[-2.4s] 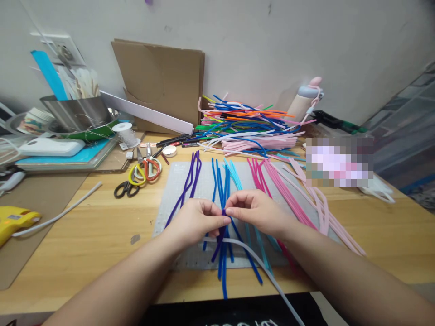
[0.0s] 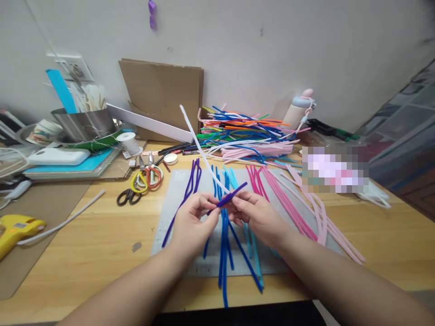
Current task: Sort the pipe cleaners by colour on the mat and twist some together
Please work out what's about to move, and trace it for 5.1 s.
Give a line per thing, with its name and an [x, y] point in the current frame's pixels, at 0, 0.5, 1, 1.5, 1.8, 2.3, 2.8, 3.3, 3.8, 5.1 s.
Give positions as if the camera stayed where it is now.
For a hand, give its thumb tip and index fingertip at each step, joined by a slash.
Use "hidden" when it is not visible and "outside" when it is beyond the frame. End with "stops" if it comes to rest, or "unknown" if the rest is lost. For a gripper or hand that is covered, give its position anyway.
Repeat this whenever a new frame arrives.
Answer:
white pipe cleaner with purple pieces twisted on: [226, 196] [226, 200] [228, 209] [222, 203] [222, 206] [215, 198] [212, 197] [213, 197] [214, 198] [216, 198]
left hand: [220, 209]/[214, 212] [220, 211]/[227, 208] [224, 213]/[220, 209] [223, 205]/[220, 198] [225, 207]/[221, 201] [214, 198]/[212, 198] [212, 196]/[209, 194] [214, 198]/[210, 196] [215, 199]/[211, 198] [218, 201]/[215, 201]
right hand: [233, 199]/[226, 201] [235, 201]/[226, 206] [243, 205]/[234, 194] [234, 209]/[228, 206] [232, 210]/[227, 209] [234, 223]/[234, 228] [218, 223]/[221, 234] [216, 221]/[217, 237] [215, 223]/[215, 234] [217, 222]/[222, 237]

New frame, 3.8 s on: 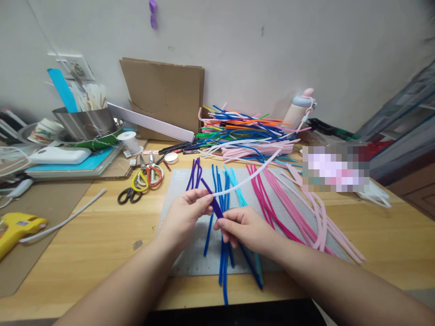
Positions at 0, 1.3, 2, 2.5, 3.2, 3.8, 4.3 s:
white pipe cleaner with purple pieces twisted on: [214, 197] [217, 197] [218, 199] [226, 210] stops
left hand: [216, 197]/[211, 196] [219, 199]/[216, 199] [219, 202]/[217, 202] [231, 212]/[226, 216] [230, 214]/[228, 217] [223, 212]/[226, 211] [225, 212]/[225, 211]
right hand: [215, 221]/[216, 232] [218, 220]/[222, 235] [225, 216]/[221, 212] [227, 211]/[228, 207] [230, 212]/[228, 214] [223, 213]/[225, 214] [225, 213]/[228, 213]

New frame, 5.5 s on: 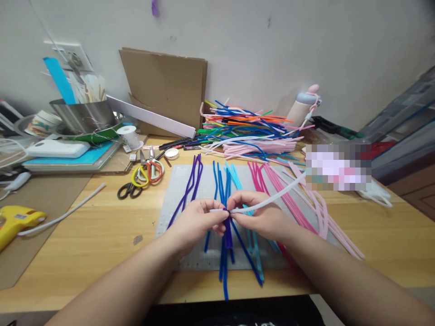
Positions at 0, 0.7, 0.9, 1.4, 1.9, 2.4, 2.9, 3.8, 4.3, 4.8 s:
left hand: [233, 214]/[227, 217] [226, 208]/[225, 207] [223, 210]/[226, 210] [227, 210]/[226, 211] [233, 210]/[227, 213] [230, 211]/[229, 211] [224, 214]/[230, 212] [230, 215]/[231, 215] [228, 211]/[227, 211] [230, 212]/[225, 211]
right hand: [232, 214]/[229, 212] [228, 208]/[229, 208] [228, 207]/[229, 206] [229, 206]/[228, 205] [229, 207]/[228, 205] [231, 204]/[229, 206] [229, 216]/[227, 210] [231, 215]/[230, 211] [226, 212]/[229, 210] [227, 214]/[229, 213]

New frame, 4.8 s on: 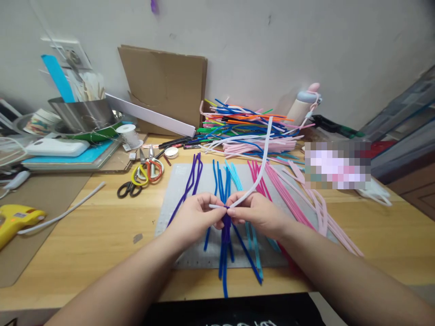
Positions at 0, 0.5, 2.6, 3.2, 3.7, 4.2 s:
white pipe cleaner with purple pieces twisted on: [226, 209] [227, 212] hidden hidden [218, 201] [214, 188]
scissors with red and yellow handles: [148, 170] [148, 170] [133, 172] [135, 172] [163, 145] [252, 183]
right hand: [227, 212]/[229, 211] [227, 213]/[228, 213] [139, 178]/[141, 168] [132, 175]/[138, 170] [173, 163]/[167, 156] [245, 197]/[249, 178]

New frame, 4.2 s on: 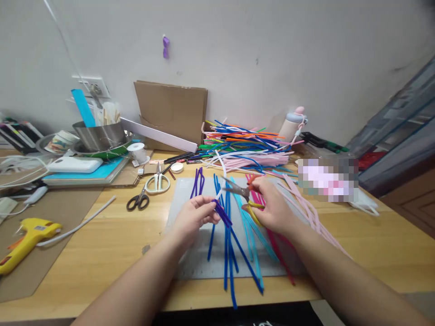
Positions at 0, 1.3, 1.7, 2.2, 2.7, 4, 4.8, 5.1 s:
white pipe cleaner with purple pieces twisted on: [217, 200] [225, 207] [224, 208] [224, 209] [224, 208] [225, 208] [226, 213] [226, 214]
scissors with red and yellow handles: [249, 197] [239, 210] [238, 210] [238, 211] [238, 210] [245, 191] stops
left hand: [219, 204]/[217, 203] [223, 210]/[220, 209] [223, 208]/[221, 209] [223, 212]/[220, 211] [223, 207]/[221, 210] [226, 212]/[224, 203] [230, 215]/[227, 216] [229, 217]/[227, 218]
right hand: [244, 208]/[247, 192] [240, 214]/[240, 204] [239, 214]/[239, 206] [239, 214]/[239, 208] [242, 210]/[243, 210] [234, 210]/[231, 209] [234, 217]/[232, 218] [233, 221]/[233, 227]

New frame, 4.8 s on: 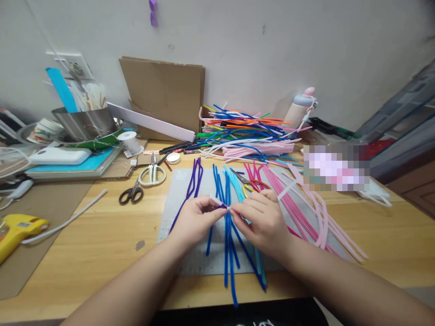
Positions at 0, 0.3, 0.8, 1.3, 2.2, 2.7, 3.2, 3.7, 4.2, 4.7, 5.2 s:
white pipe cleaner with purple pieces twisted on: [226, 207] [225, 209] [230, 205] [232, 204] [234, 203] [233, 201] [233, 202] [225, 207] [224, 208] [205, 190] [200, 183]
left hand: [230, 210]/[227, 211] [229, 211]/[226, 212] [230, 212]/[230, 217] [222, 196]/[229, 206] [229, 210]/[229, 218] [231, 210]/[229, 216] [233, 217]/[229, 205] [226, 215]/[228, 207] [227, 209]/[225, 207] [204, 186]/[203, 187] [198, 184]/[196, 180]
right hand: [234, 212]/[232, 213] [233, 217]/[233, 223] [238, 207]/[235, 209] [240, 198]/[241, 205] [241, 195]/[243, 204] [243, 194]/[244, 201] [242, 196]/[244, 204] [232, 210]/[230, 211] [242, 208]/[235, 205] [218, 232]/[211, 232] [216, 207]/[214, 214]

